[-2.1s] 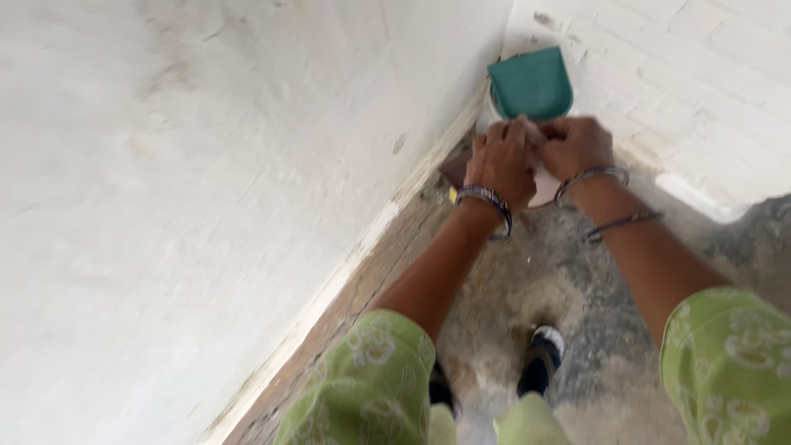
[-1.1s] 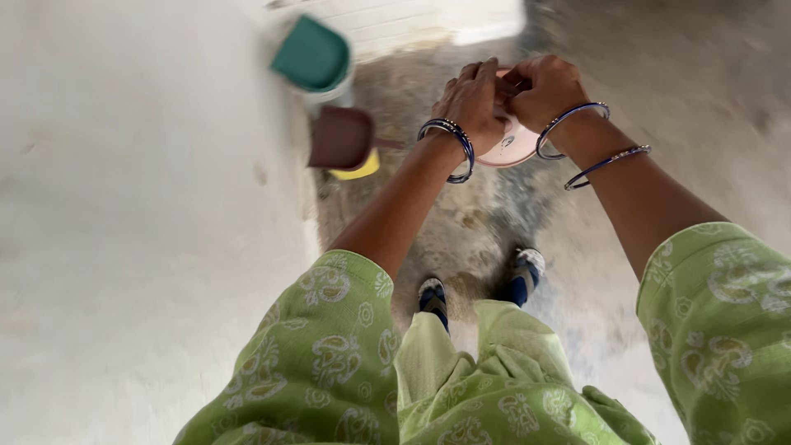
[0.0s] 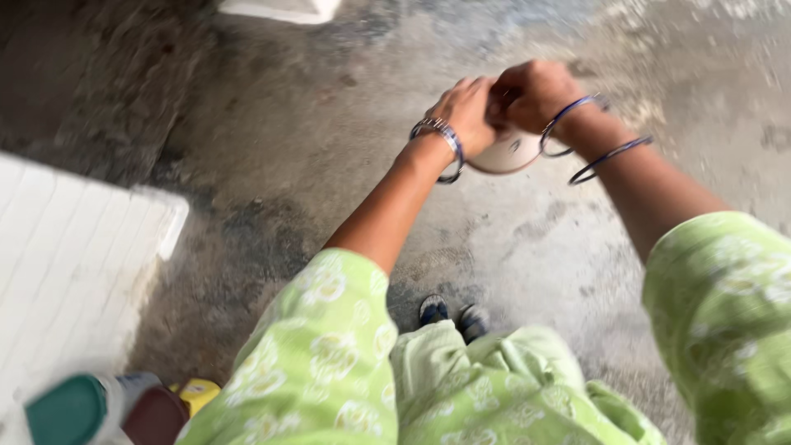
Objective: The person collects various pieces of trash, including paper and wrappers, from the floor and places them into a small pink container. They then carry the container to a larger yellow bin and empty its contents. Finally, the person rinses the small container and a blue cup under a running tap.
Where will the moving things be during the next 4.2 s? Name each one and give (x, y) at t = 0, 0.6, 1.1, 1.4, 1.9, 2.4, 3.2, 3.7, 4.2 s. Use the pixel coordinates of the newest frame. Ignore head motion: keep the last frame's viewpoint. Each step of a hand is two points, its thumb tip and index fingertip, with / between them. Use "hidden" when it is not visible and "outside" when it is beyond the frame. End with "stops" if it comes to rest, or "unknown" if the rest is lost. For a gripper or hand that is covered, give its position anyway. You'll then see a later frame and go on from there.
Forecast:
small pink container with domed lid: (502, 133) outside outside outside outside outside outside outside outside
left hand: (506, 130)/(500, 82) outside outside outside outside outside outside outside outside
right hand: (497, 107)/(496, 91) outside outside outside outside outside outside outside outside

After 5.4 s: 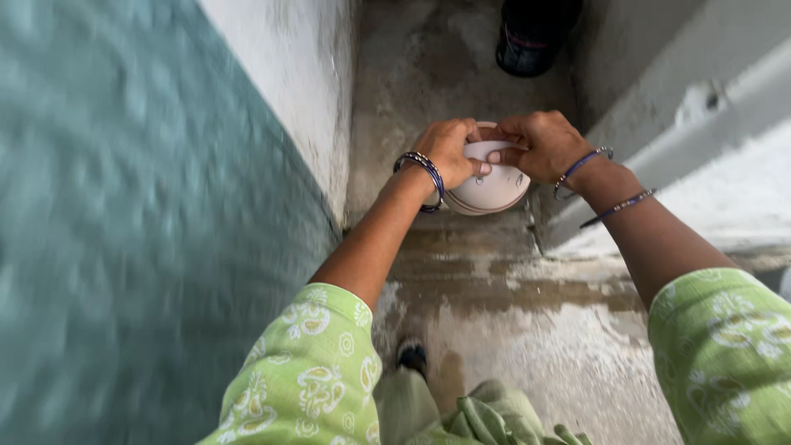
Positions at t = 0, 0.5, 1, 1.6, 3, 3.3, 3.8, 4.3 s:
small pink container with domed lid: (486, 173) outside outside outside (573, 117) (575, 149) (572, 151) (568, 160)
left hand: (486, 170)/(474, 145) outside outside outside (564, 116)/(567, 119) (569, 147)/(572, 149) (564, 141)/(567, 141) (558, 153)/(570, 156)
right hand: (494, 161)/(494, 134) outside outside outside (575, 112)/(594, 109) (577, 136)/(592, 132) (569, 142)/(583, 139) (564, 147)/(577, 144)

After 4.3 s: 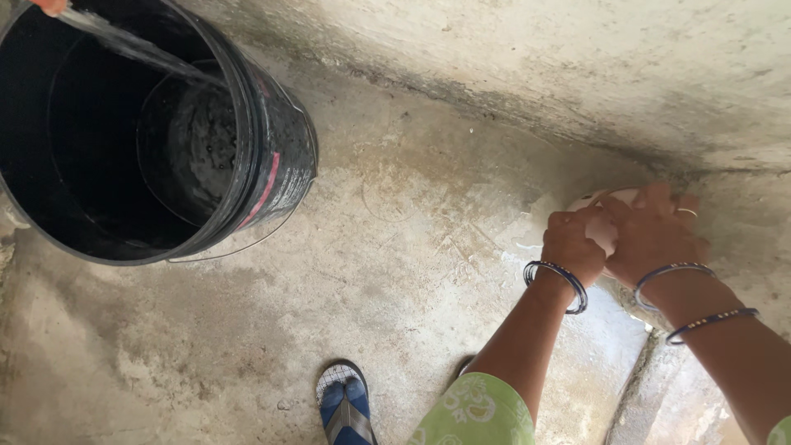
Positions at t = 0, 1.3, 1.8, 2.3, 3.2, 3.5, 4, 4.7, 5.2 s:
small pink container with domed lid: (608, 222) (437, 162) (417, 152) (415, 154) stops
left hand: (588, 245)/(600, 212) (450, 172)/(463, 159) (420, 188)/(427, 149) (179, 195)/(192, 121) unknown
right hand: (614, 255)/(599, 202) (461, 185)/(448, 146) (426, 189)/(413, 142) (221, 189)/(184, 126) unknown

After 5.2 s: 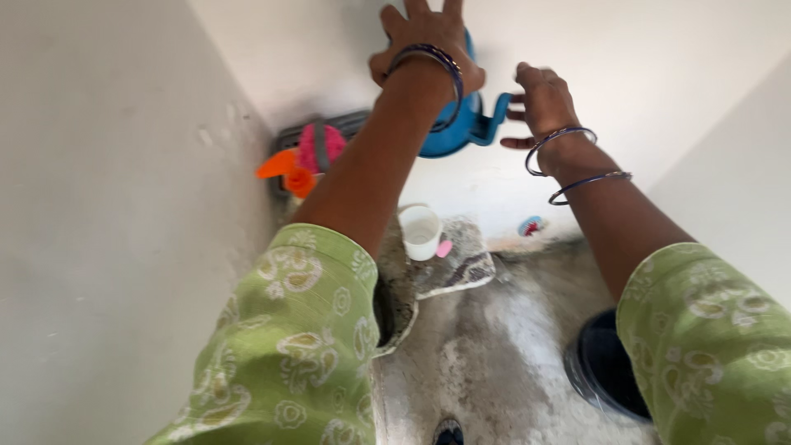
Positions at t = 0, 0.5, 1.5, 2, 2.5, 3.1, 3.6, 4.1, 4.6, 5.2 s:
blue plastic mug: (447, 105) (611, 177) (661, 345) (633, 367) (604, 366) (642, 379) (703, 397) (702, 421) (709, 427) (660, 377)
left hand: (475, 88)/outside (646, 175)/(622, 103) (634, 348)/(637, 326) (616, 360)/(622, 347) (611, 368)/(616, 358) (625, 371)/(633, 363) (689, 387)/(705, 380) (709, 419)/(729, 415) (710, 421)/(729, 417) (639, 369)/(649, 362)
right hand: (521, 68)/(514, 80) (657, 170)/(651, 184) (667, 358)/(678, 344) (627, 373)/(633, 367) (608, 377)/(622, 384) (628, 377)/(631, 380) (691, 393)/(692, 406) (720, 433)/outside (731, 438)/outside (656, 380)/(656, 382)

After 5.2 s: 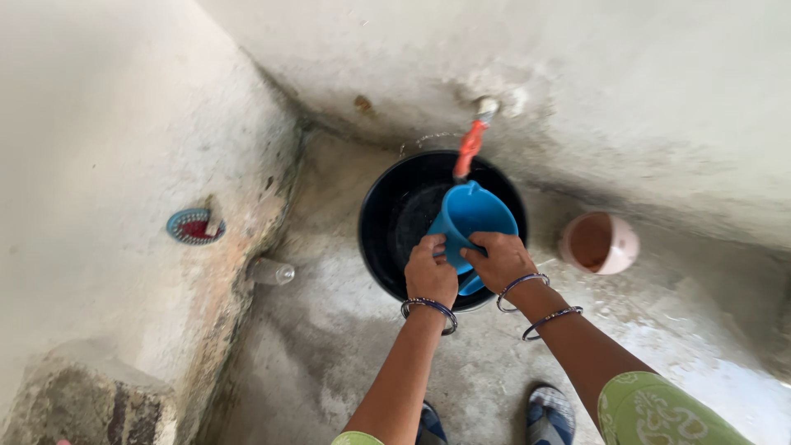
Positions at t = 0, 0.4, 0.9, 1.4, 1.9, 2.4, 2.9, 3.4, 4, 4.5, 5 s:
blue plastic mug: (472, 225) (462, 243) (462, 243) (450, 232) stops
left hand: (441, 261)/(442, 237) (425, 264)/(425, 241) (433, 258)/(433, 235) (474, 246)/(476, 219) (426, 240)/(431, 197) outside unknown
right hand: (464, 253)/(469, 249) (456, 262)/(453, 254) (465, 252)/(455, 241) (506, 254)/(500, 240) (494, 217)/(478, 195) outside unknown

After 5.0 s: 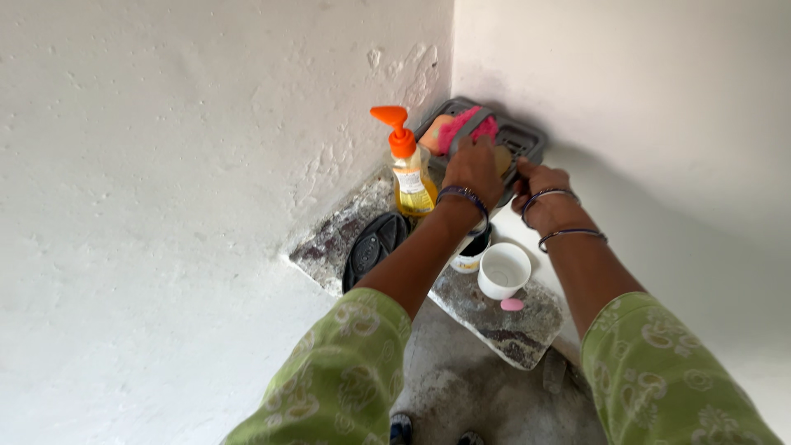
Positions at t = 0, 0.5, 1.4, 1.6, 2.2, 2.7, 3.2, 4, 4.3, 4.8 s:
grey soap tray with soaps and pink scrubber: (480, 143) (515, 159) (617, 271) (651, 333) outside outside outside outside outside outside
left hand: (490, 174)/(484, 149) (512, 168)/(509, 139) (628, 275)/(630, 231) (668, 341)/(674, 296) outside outside outside outside outside outside
right hand: (519, 158)/(524, 171) (567, 172)/(564, 181) (688, 327)/(669, 335) (728, 405)/(706, 410) outside outside outside outside outside outside

